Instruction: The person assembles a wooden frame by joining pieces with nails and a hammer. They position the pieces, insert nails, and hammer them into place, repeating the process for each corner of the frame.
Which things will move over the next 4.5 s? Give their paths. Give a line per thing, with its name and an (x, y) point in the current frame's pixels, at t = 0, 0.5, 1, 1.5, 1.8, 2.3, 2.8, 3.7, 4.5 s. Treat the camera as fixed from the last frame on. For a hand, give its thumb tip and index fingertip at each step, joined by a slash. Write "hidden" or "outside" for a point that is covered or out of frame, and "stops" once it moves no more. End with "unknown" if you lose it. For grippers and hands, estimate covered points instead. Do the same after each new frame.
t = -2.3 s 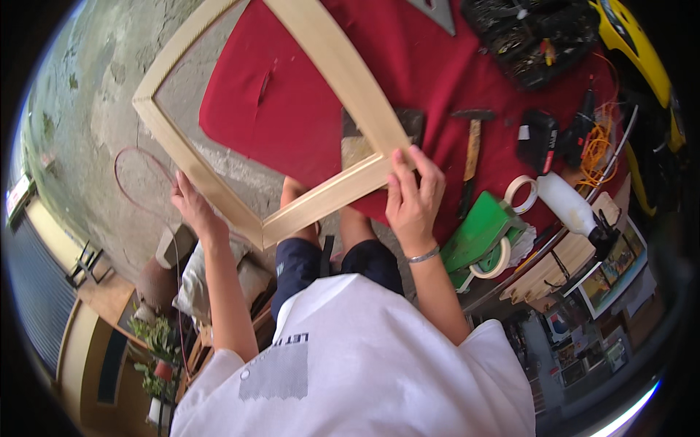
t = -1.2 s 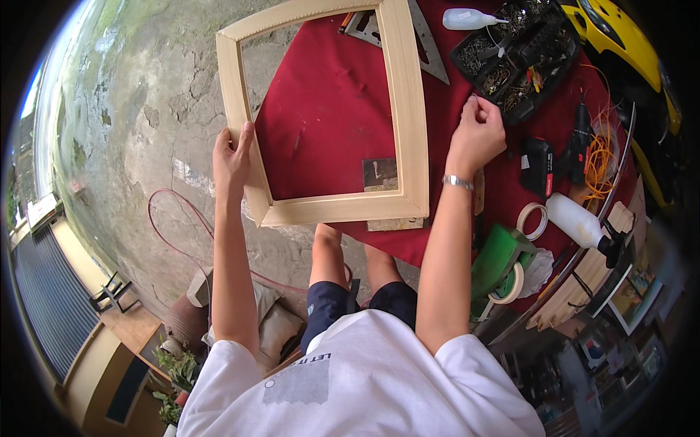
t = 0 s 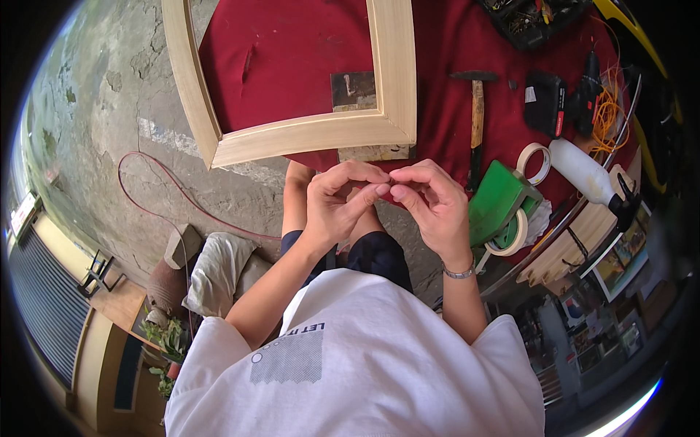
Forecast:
light wooden picture frame: (290, 46) (290, 46) (282, 40) (256, 89) (258, 95) (258, 100) (257, 98) (256, 99) (263, 102)
wooden-handled hammer: (477, 120) (477, 120) (477, 120) (477, 120) (477, 120) (477, 120) (477, 120) (477, 120) (443, 180)
small metal nail: (389, 182) (380, 169) hidden hidden hidden (406, 136) (404, 136) hidden hidden
left hand: (385, 189)/(382, 180) (371, 176)/(374, 169) (183, 142)/(190, 143) (222, 195)/(219, 194) (392, 151)/(392, 145) (399, 151)/(400, 146) (397, 151)/(400, 144) (394, 151)/(399, 145) (400, 153)/(402, 147)
right hand: (392, 190)/(393, 174) (418, 132)/(423, 119) (395, 120)/(409, 94) (399, 127)/(403, 101) (400, 125)/(410, 119) (400, 125)/(409, 122) (399, 124)/(409, 123) (464, 142)/(488, 131) (436, 214)/(446, 205)

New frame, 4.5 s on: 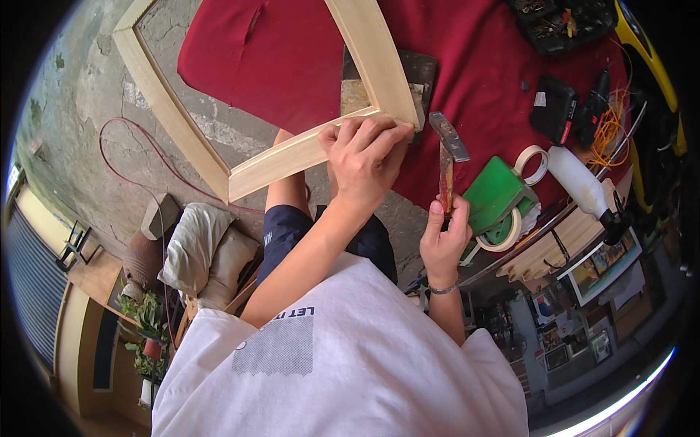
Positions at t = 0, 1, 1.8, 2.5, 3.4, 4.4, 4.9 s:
wooden-handled hammer: (446, 169) (451, 173) (453, 95) (457, 98) (496, 195) (494, 248) (476, 179)
left hand: (403, 136)/(407, 130) (406, 137)/(409, 128) (404, 135)/(406, 126) (382, 130)/(417, 102) (384, 132)/(415, 107) (388, 133)/(418, 105) (388, 136)/(422, 102)
right hand: (433, 202)/(442, 194) (442, 206)/(451, 196) (418, 126)/(424, 134) (420, 124)/(427, 135) (463, 222)/(467, 213) (440, 217)/(445, 217) (442, 206)/(443, 209)

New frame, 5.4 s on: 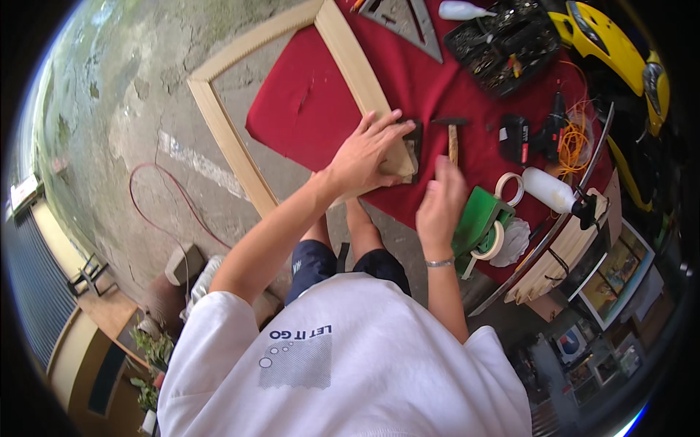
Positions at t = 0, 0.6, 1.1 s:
light wooden picture frame: (297, 115) (297, 107) (340, 39)
left hand: (396, 183)/(414, 127) (229, 155)/(244, 153) (228, 134)/(264, 98)
right hand: (430, 180)/(440, 158) (379, 166)/(395, 141) (351, 166)/(363, 142)

